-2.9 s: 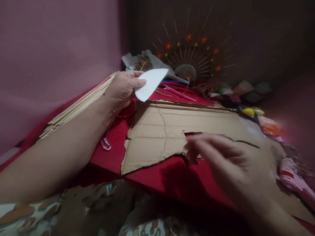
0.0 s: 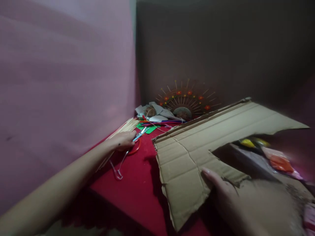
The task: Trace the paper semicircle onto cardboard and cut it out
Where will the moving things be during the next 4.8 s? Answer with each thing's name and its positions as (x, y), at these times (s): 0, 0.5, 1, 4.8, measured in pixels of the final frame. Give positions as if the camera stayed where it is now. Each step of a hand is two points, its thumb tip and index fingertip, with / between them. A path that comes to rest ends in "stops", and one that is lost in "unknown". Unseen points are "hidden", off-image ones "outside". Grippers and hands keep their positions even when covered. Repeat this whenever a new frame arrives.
large cardboard sheet: (212, 141) (218, 141) (215, 138) (240, 117)
red-handled scissors: (134, 147) (134, 147) (134, 147) (150, 172)
left hand: (136, 144)/(135, 140) (132, 134)/(131, 129) (133, 140)/(132, 136) (150, 186)/(144, 189)
right hand: (204, 171)/(201, 168) (205, 179)/(202, 173) (207, 182)/(198, 169) (191, 149)/(191, 147)

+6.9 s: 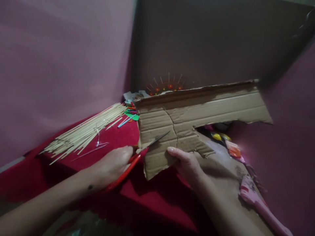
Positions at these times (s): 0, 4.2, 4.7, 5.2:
large cardboard sheet: (199, 115) (188, 154) (184, 163) (183, 163)
red-handled scissors: (141, 155) (145, 111) (139, 140) (151, 139)
left hand: (140, 158)/(136, 162) (156, 112)/(151, 116) (140, 146)/(136, 149) (154, 144)/(147, 146)
right hand: (169, 147)/(169, 146) (202, 138)/(202, 135) (203, 140)/(205, 136) (206, 141)/(205, 137)

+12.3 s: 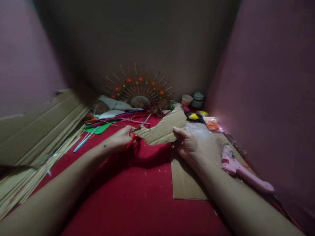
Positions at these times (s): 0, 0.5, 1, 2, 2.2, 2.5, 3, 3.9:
red-handled scissors: (133, 134) (131, 124) (129, 128) (139, 144) (141, 145) (141, 146) (140, 147) (140, 149)
small rounded cardboard piece: (165, 128) (168, 123) (161, 163) (168, 137) (165, 139) (164, 140) (164, 143) (162, 148)
left hand: (139, 141)/(139, 137) (145, 131)/(141, 127) (139, 138)/(143, 129) (139, 146)/(142, 143) (140, 148)/(142, 146) (136, 150)/(139, 147) (131, 147)/(133, 149) (136, 150)/(138, 151)
right hand: (173, 129)/(172, 126) (171, 128)/(174, 126) (166, 134)/(158, 143) (167, 133)/(167, 124) (164, 137)/(165, 129) (163, 138)/(165, 133) (162, 130)/(163, 132) (156, 136)/(160, 140)

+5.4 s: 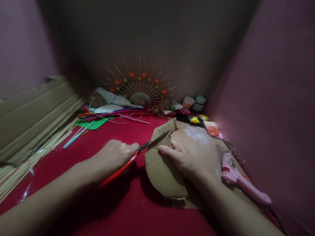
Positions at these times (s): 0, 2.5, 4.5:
red-handled scissors: (138, 153) (138, 151) (146, 155)
small rounded cardboard piece: (163, 161) (178, 127) (183, 129)
left hand: (129, 158)/(131, 158) (137, 156)/(137, 155) (143, 156)/(142, 162)
right hand: (158, 147)/(158, 149) (173, 135)/(175, 137) (166, 140)/(168, 134)

